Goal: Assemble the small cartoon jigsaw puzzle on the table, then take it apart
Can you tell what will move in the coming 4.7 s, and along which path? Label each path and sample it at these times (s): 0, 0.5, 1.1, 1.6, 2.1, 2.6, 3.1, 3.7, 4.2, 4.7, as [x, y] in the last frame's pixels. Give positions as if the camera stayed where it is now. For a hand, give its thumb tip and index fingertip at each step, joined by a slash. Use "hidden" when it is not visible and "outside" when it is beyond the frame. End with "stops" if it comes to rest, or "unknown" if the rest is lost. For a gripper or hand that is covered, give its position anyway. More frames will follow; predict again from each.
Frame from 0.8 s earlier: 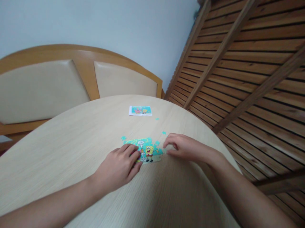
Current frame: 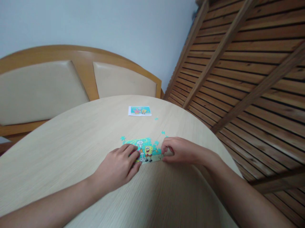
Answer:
turquoise puzzle piece: [157, 143] [157, 143] [157, 143] [157, 143] [157, 143] [157, 143] [157, 143] [156, 143] [165, 133] [165, 132]
right hand: [165, 159]/[163, 156] [165, 158]/[162, 156] [168, 150]/[160, 153] [172, 145]/[162, 147] [177, 140]/[166, 139] [172, 136]/[167, 136] [168, 140]/[163, 141] [164, 142]/[153, 143] [168, 135]/[164, 134] [166, 133]/[164, 131]

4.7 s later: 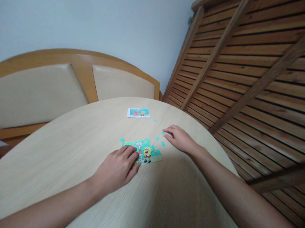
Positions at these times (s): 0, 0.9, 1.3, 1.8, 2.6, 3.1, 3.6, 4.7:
turquoise puzzle piece: [163, 133] [160, 142] [156, 147] [154, 147] hidden hidden hidden hidden
right hand: [164, 135]/[162, 132] [161, 140]/[158, 141] [158, 146]/[155, 148] [158, 147]/[154, 147] [163, 145]/[162, 139] [163, 146]/[162, 142] [158, 143]/[158, 143] [159, 139]/[156, 137]

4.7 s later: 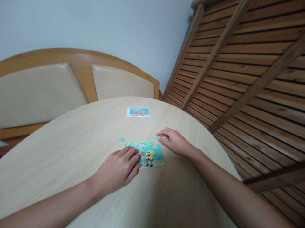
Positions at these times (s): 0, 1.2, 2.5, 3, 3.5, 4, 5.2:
turquoise puzzle piece: [155, 119] [155, 119] [155, 119] [155, 119] [155, 119] [152, 123] [152, 138]
right hand: [159, 139]/[156, 137] [159, 140]/[158, 138] [158, 140]/[157, 141] [158, 141]/[157, 142] [156, 133]/[156, 126] [154, 126]/[151, 123] [153, 138]/[151, 138]

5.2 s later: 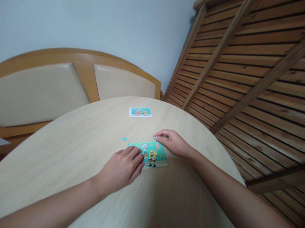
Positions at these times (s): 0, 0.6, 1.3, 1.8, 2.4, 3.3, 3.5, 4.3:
left hand: [142, 164]/[143, 161] [143, 163]/[143, 160] [142, 163]/[143, 160] [142, 163]/[144, 160] [143, 163]/[143, 161] [143, 163]/[144, 160] [143, 162]/[144, 159] [125, 139]/[126, 136]
right hand: [156, 138]/[153, 137] [156, 139]/[155, 140] [157, 139]/[156, 140] [157, 144]/[155, 142] [158, 144]/[155, 143] [160, 142]/[156, 143] [160, 143]/[157, 144] [167, 142]/[156, 142]

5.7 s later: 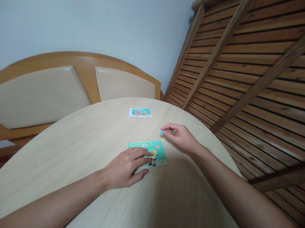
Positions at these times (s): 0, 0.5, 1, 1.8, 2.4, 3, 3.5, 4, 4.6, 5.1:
cartoon jigsaw puzzle: [147, 154] [147, 154] [147, 154] [147, 154] [147, 154] [148, 152] [147, 152] [147, 152] [150, 155] [166, 134]
turquoise puzzle piece: [162, 133] [158, 142] [158, 143] [158, 143] [158, 144] hidden hidden hidden hidden hidden
left hand: [146, 171]/[155, 163] [145, 170]/[153, 167] [146, 170]/[153, 167] [145, 169]/[152, 167] [145, 169]/[152, 167] [144, 157]/[146, 148] [143, 157]/[143, 143] [142, 161]/[140, 142] [136, 156]/[140, 140] [138, 150]/[134, 136]
right hand: [163, 132]/[160, 131] [159, 141]/[155, 142] [159, 144]/[156, 145] [159, 145]/[157, 145] [158, 145]/[157, 146] [155, 141]/[153, 142] [151, 153]/[149, 140] [151, 163]/[149, 142] [138, 178]/[136, 156] [150, 146]/[158, 133]

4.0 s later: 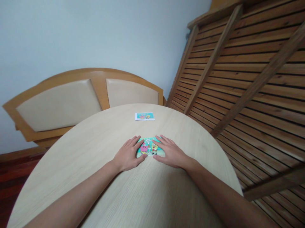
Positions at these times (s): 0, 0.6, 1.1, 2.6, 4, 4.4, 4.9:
cartoon jigsaw puzzle: [150, 147] [152, 148] [166, 133] [166, 120] [149, 150] stops
left hand: [146, 155]/[144, 141] [141, 152]/[145, 139] [143, 147]/[140, 135] [144, 151]/[143, 138] [143, 159]/[144, 138] [143, 160]/[148, 144] [145, 152]/[147, 147]
right hand: [153, 157]/[152, 141] [143, 167]/[141, 151] [153, 144]/[160, 134] [150, 145]/[154, 133] [154, 160]/[153, 139] [154, 159]/[152, 141] [151, 156]/[149, 148]

